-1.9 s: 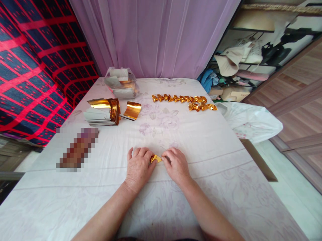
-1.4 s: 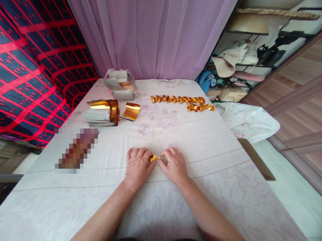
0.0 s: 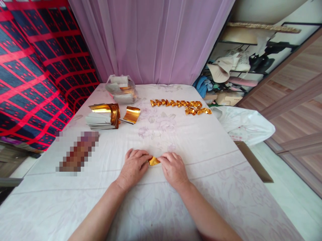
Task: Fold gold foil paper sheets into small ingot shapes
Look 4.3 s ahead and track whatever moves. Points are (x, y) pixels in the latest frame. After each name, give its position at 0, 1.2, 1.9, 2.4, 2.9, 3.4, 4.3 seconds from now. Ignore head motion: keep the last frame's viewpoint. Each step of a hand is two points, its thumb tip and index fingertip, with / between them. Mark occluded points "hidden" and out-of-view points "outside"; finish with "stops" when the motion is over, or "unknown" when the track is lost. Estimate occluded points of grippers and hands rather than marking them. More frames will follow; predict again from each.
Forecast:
left hand: (147, 162)/(153, 158) (151, 162)/(152, 160) (151, 161)/(152, 162) (150, 161)/(149, 163) (150, 158)/(148, 162) (150, 158)/(148, 159) (149, 157)/(153, 156)
right hand: (163, 162)/(157, 160) (160, 162)/(158, 161) (161, 161)/(159, 162) (162, 161)/(161, 164) (163, 159)/(163, 163) (164, 158)/(163, 163) (159, 154)/(161, 159)

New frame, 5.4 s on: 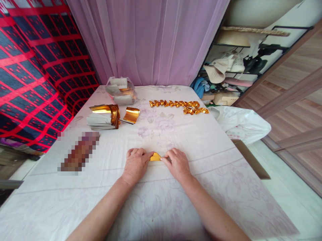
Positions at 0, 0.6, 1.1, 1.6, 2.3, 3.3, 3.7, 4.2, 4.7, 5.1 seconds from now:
left hand: (149, 157)/(154, 153) (157, 168)/(159, 160) (149, 169)/(152, 161) (143, 167)/(147, 162) (150, 163)/(151, 161) (156, 164)/(153, 153) (157, 162)/(153, 155) (150, 163)/(152, 152) (147, 162)/(150, 150) (149, 160)/(150, 150)

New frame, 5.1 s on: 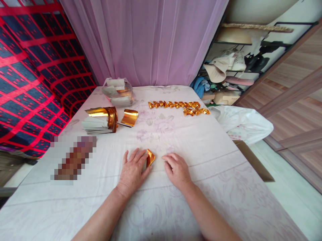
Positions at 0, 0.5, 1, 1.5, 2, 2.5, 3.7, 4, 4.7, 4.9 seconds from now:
left hand: (149, 165)/(149, 155) (148, 164)/(150, 156) (145, 160)/(147, 156) (144, 162)/(148, 151) (147, 164)/(150, 157) (149, 164)/(151, 162) (149, 166)/(152, 158) stops
right hand: (167, 161)/(161, 159) (166, 162)/(161, 159) (164, 165)/(157, 159) (163, 165)/(157, 159) (160, 167)/(152, 158) (161, 168)/(151, 159) (158, 171)/(154, 172) (157, 169)/(155, 170) (158, 165)/(157, 167) (158, 164)/(157, 168)

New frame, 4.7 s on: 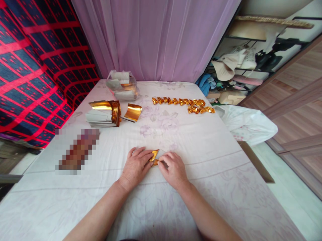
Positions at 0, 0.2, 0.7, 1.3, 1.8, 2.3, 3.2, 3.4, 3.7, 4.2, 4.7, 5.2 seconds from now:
left hand: (152, 161)/(155, 155) (151, 161)/(154, 154) (153, 163)/(152, 163) (153, 163)/(152, 162) (153, 164)/(152, 162) (153, 162)/(153, 161) (153, 163)/(152, 162) (152, 163)/(152, 162) (152, 163)/(152, 163) (149, 159)/(154, 159) (149, 158)/(156, 157) (150, 160)/(154, 161)
right hand: (160, 161)/(159, 163) (160, 160)/(159, 163) (160, 160)/(159, 163) (160, 160)/(160, 163) (160, 160)/(160, 163) (160, 160)/(160, 162) (160, 161)/(159, 163) (162, 161)/(159, 163) (167, 161)/(160, 162) (171, 159)/(163, 157) (165, 162)/(160, 161) (168, 160)/(160, 160)

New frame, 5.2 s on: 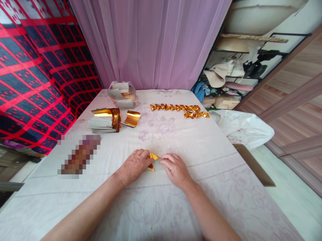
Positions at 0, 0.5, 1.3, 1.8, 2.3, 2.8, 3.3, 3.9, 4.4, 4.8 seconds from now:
right hand: (166, 164)/(158, 164) (166, 165)/(159, 159) (166, 167)/(160, 157) (164, 167)/(159, 156) (160, 169)/(155, 167) (161, 171)/(158, 156) (155, 173)/(153, 162) (158, 171)/(154, 172) (155, 164)/(154, 166) (156, 163)/(153, 160)

